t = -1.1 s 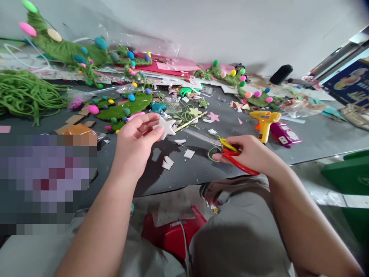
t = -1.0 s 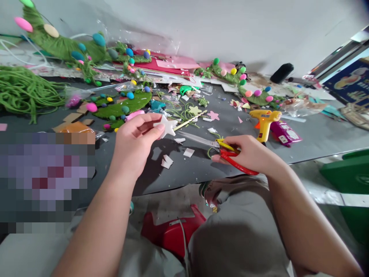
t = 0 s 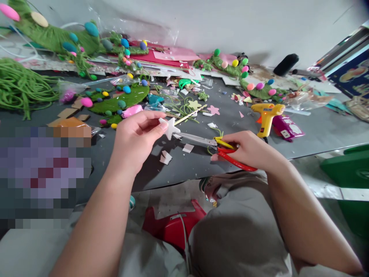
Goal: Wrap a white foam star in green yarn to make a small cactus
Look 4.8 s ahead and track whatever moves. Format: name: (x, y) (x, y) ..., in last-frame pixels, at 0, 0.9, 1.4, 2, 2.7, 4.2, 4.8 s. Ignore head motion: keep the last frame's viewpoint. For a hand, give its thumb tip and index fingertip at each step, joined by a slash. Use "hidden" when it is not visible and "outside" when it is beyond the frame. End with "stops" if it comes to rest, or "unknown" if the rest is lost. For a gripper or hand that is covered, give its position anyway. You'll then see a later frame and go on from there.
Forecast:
scissors with red and yellow handles: (216, 144) (219, 136) (214, 138) stops
right hand: (212, 157)/(228, 156) (210, 149)/(233, 147) (206, 151)/(229, 148) (204, 152)/(228, 149) (205, 153)/(228, 149) (206, 155)/(230, 150) (207, 156)/(231, 149)

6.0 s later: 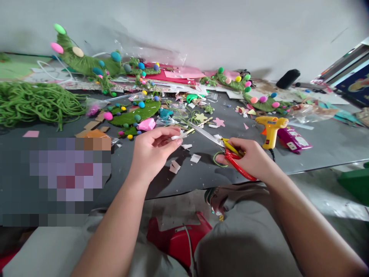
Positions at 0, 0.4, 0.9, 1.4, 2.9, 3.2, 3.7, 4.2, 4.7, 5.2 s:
left hand: (184, 141)/(179, 135) (184, 137)/(180, 127) (181, 137)/(176, 130) (181, 136)/(177, 125) (182, 138)/(179, 127) (181, 138)/(179, 126) (179, 136)/(177, 125) (180, 136)/(179, 125) (178, 136)/(175, 125) (179, 136)/(174, 125)
right hand: (214, 160)/(239, 156) (214, 163)/(237, 157) (218, 162)/(239, 157) (219, 163)/(242, 158) (217, 166)/(241, 161) (217, 164)/(241, 160) (217, 166)/(240, 161) (217, 165)/(238, 163) (216, 161)/(238, 160) (212, 163)/(232, 160)

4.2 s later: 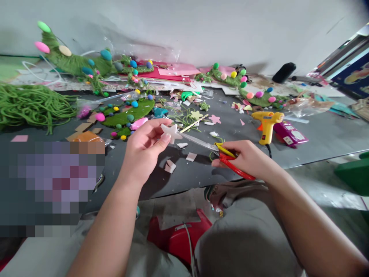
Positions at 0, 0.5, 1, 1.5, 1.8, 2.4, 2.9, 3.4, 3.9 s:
left hand: (174, 136)/(171, 124) (171, 135)/(168, 124) (172, 135)/(167, 124) (173, 136)/(168, 126) (173, 136)/(168, 126) (172, 137)/(167, 125) (172, 136)/(167, 125) (177, 139)/(169, 132) (173, 137)/(171, 125)
right hand: (213, 163)/(234, 160) (212, 159)/(234, 157) (208, 161)/(228, 157) (206, 163)/(229, 158) (206, 161)/(231, 158) (208, 163)/(232, 159) (209, 161)/(231, 157) (205, 162)/(227, 158) (206, 162)/(230, 156)

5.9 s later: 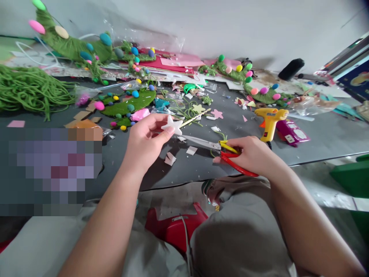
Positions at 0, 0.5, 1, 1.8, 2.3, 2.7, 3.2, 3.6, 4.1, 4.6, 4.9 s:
white foam star: (172, 125) (164, 125) (159, 138) (156, 146) (167, 153) (171, 152) (174, 154) (178, 156) (175, 156) (174, 154) (171, 155)
scissors with red and yellow handles: (220, 148) (242, 125) (239, 121) (250, 134) stops
long strand of green yarn: hidden (223, 151) (223, 151) (223, 151) (223, 151) (274, 156) (219, 161) (236, 167) (231, 163) hidden hidden
left hand: (176, 129)/(173, 120) (169, 134)/(161, 119) (166, 162)/(156, 127) (158, 160)/(156, 135) (168, 164)/(165, 142) (177, 166)/(170, 142) (177, 162)/(171, 139) (178, 164)/(175, 146) (175, 162)/(173, 145) (176, 162)/(171, 144) (173, 162)/(170, 143)
right hand: (214, 159)/(237, 159) (231, 138)/(234, 138) (235, 126)/(238, 122) (216, 135)/(215, 129) (225, 124)/(224, 127) (304, 111)/(273, 102) (207, 128)/(209, 125) (222, 118)/(225, 123) (202, 125)/(203, 123) (247, 59)/(234, 76) (258, 17)/(241, 42)

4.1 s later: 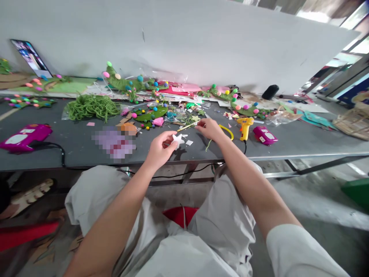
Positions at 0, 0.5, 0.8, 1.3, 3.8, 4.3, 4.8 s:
white foam star: (178, 140) (178, 138) (176, 138) (176, 137) (172, 135) (165, 132) (174, 136)
left hand: (178, 142)/(178, 135) (179, 141)/(177, 133) (177, 140)/(176, 132) (176, 140)/(175, 133) (172, 137)/(170, 130) (167, 133)/(165, 127) (175, 138)/(174, 137)
right hand: (197, 128)/(198, 127) (215, 92)/(210, 99) (214, 78)/(210, 85) (187, 120)/(189, 118) (173, 115)/(175, 112) (167, 106)/(169, 103) (186, 128)/(189, 131)

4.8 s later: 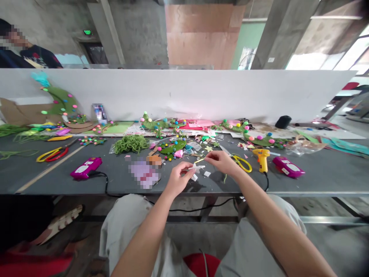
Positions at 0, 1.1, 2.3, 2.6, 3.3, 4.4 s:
white foam star: (194, 168) (196, 168) (193, 164) (192, 165) (195, 169) (199, 176)
short piece of green yarn: (201, 160) (202, 165) (197, 165) (197, 164) (198, 167) (202, 176)
left hand: (195, 170)/(194, 169) (200, 169)/(195, 169) (197, 167)/(192, 160) (196, 167)/(192, 162) (196, 173)/(197, 167) (203, 179)/(200, 173)
right hand: (204, 160)/(207, 163) (205, 164)/(208, 165) (201, 167)/(199, 169) (201, 165)/(202, 167) (201, 168)/(201, 171) (207, 173)/(205, 175)

